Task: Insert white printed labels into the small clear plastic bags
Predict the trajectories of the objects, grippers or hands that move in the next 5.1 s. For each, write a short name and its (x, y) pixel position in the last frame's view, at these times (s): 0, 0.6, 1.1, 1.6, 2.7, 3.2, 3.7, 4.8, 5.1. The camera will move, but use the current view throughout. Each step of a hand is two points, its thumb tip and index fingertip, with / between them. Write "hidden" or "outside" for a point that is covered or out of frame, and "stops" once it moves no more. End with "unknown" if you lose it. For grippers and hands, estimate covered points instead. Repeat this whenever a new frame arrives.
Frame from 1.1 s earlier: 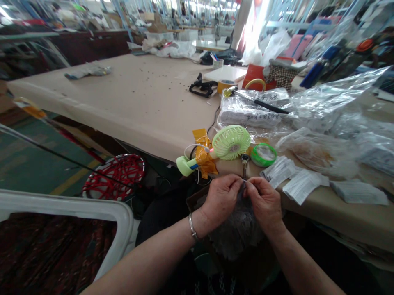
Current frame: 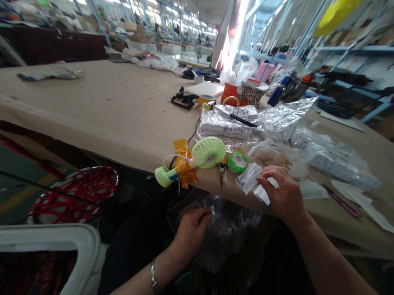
white printed label bundle: hidden (254, 187) (244, 211) (246, 220) (253, 231) (253, 236) (248, 230) (250, 246) (254, 257)
left hand: (210, 215)/(215, 217) (230, 222)/(234, 229) (251, 202)/(253, 205) (252, 209)/(255, 215) (260, 217)/(263, 224) (260, 221)/(262, 227) (260, 220)/(256, 222) (261, 230)/(263, 242) (269, 243)/(268, 258)
right hand: (258, 178)/(261, 180) (252, 193)/(248, 191) (259, 224)/(257, 212) (280, 204)/(275, 198) (297, 213)/(304, 196) (321, 218)/(316, 211) (254, 243)/(245, 241) (262, 239)/(251, 216) (263, 250)/(250, 237)

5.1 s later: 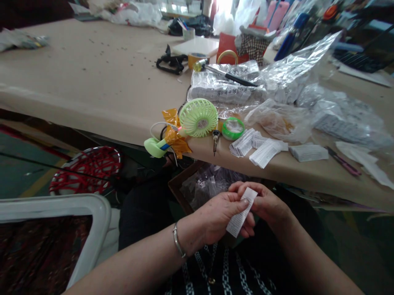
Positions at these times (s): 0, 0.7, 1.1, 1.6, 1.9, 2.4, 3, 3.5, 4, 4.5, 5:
white printed label bundle: (242, 211) (232, 211) (230, 209) (223, 199) (218, 185) (212, 167) (212, 165) (212, 164) (208, 174) hidden hidden
white printed label bundle: hidden hidden hidden hidden hidden hidden hidden hidden hidden (244, 155) (239, 178)
left hand: (256, 199)/(255, 212) (245, 200)/(246, 209) (242, 197)/(243, 208) (229, 190)/(232, 199) (222, 185)/(225, 197) (209, 162)/(214, 166) (210, 157)/(213, 166) (211, 157)/(214, 166) (206, 173)/(210, 172) (232, 171)/(234, 177) (245, 169)/(248, 172)
right hand: (251, 205)/(240, 196) (240, 200)/(235, 185) (239, 198)/(235, 183) (228, 185)/(230, 189) (222, 179)/(225, 184) (214, 163)/(216, 167) (216, 159)/(216, 162) (215, 158)/(216, 161) (242, 162)/(245, 149) (245, 164)/(242, 163) (267, 169)/(267, 157)

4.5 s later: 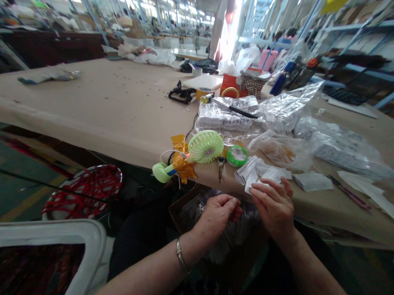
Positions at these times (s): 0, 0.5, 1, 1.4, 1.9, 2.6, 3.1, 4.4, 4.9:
white printed label bundle: (251, 184) (246, 207) (255, 216) (258, 219) (254, 225) (249, 224) (244, 225) (242, 243) (241, 244)
left hand: (239, 200)/(241, 207) (252, 198)/(255, 201) (259, 204)/(265, 208) (266, 209)/(268, 211) (259, 211)/(261, 216) (261, 213)/(259, 217) (251, 212)/(250, 216) (258, 227)/(256, 237) (258, 229)/(257, 237)
right hand: (252, 193)/(249, 192) (274, 199)/(273, 186) (284, 207)/(280, 201) (264, 229)/(255, 223) (304, 204)/(310, 188) (256, 235)/(245, 232) (253, 238)/(242, 237) (246, 219)/(244, 209) (247, 224)/(239, 212)

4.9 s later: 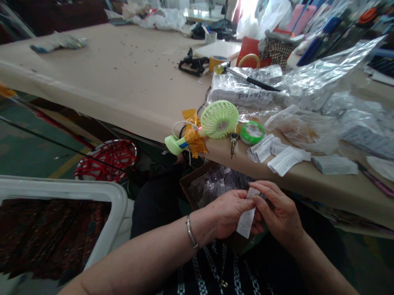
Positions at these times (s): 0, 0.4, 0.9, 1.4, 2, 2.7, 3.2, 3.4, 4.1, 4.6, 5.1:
white printed label bundle: (248, 213) (248, 215) (250, 222) (237, 205) (227, 175) (228, 170) (227, 170) (228, 168) (227, 176) hidden hidden
white printed label bundle: hidden hidden hidden hidden hidden hidden hidden hidden (264, 154) (256, 175) (257, 186)
left hand: (267, 201)/(265, 209) (267, 205)/(265, 212) (270, 214)/(266, 224) (252, 195)/(251, 203) (230, 175)/(234, 181) (228, 161)/(230, 169) (228, 158)/(229, 167) (228, 162)/(230, 170) (227, 178)/(231, 180) (262, 168)/(265, 174) (264, 181)/(267, 184)
right hand: (256, 197)/(249, 186) (257, 203)/(247, 186) (261, 213)/(249, 208) (247, 190)/(244, 189) (231, 172)/(232, 176) (234, 161)/(233, 165) (234, 158)/(233, 163) (233, 163)/(232, 164) (259, 165)/(259, 160) (261, 190)/(256, 189) (290, 176)/(287, 168)

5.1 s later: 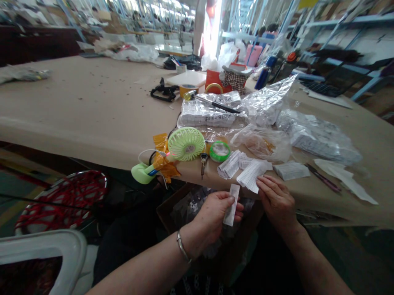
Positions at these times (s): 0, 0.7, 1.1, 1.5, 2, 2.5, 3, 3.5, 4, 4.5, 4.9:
white printed label bundle: (231, 205) (242, 213) (239, 218) (238, 218) (225, 215) (225, 224) (218, 251) (218, 273) (211, 281) (211, 281) (209, 272)
left hand: (236, 198)/(239, 201) (250, 203)/(249, 207) (245, 206)/(247, 213) (242, 207)/(247, 211) (230, 204)/(227, 206) (229, 209)/(236, 216) (228, 244)/(231, 257) (234, 266)/(238, 280) (222, 270)/(228, 281) (224, 270)/(226, 281) (223, 267)/(220, 287)
right hand: (259, 189)/(255, 182) (247, 225)/(238, 221) (284, 192)/(287, 177) (277, 211)/(273, 206) (231, 230)/(220, 227) (243, 218)/(241, 209) (225, 233)/(224, 227) (224, 273)/(211, 253) (226, 260)/(218, 239) (227, 263)/(219, 239) (217, 249)/(216, 251)

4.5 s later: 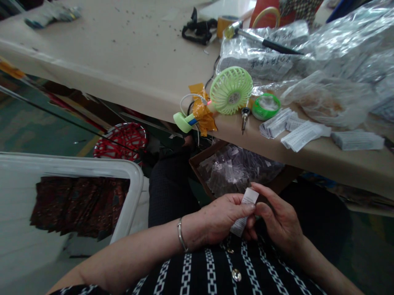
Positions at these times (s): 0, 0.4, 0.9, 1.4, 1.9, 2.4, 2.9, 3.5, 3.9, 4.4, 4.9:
white printed label bundle: (244, 211) (243, 205) (240, 201) (238, 200) (237, 176) (238, 148) (238, 145) (237, 145) (237, 145) (224, 147) (229, 156)
left hand: (262, 206)/(259, 214) (261, 203)/(254, 216) (261, 202)/(250, 208) (255, 200)/(249, 208) (245, 178)/(243, 194) (238, 151)/(242, 154) (237, 138)/(239, 145) (237, 135)/(239, 144) (237, 136)/(240, 146) (223, 149)/(227, 144) (227, 161)/(232, 164)
right hand: (259, 204)/(253, 185) (252, 192)/(249, 194) (248, 196)/(242, 180) (247, 196)/(240, 181) (239, 173)/(239, 175) (242, 146)/(243, 151) (242, 138)/(242, 142) (242, 136)/(242, 140) (242, 139)/(243, 140) (267, 112)/(270, 100) (271, 143)/(273, 131)

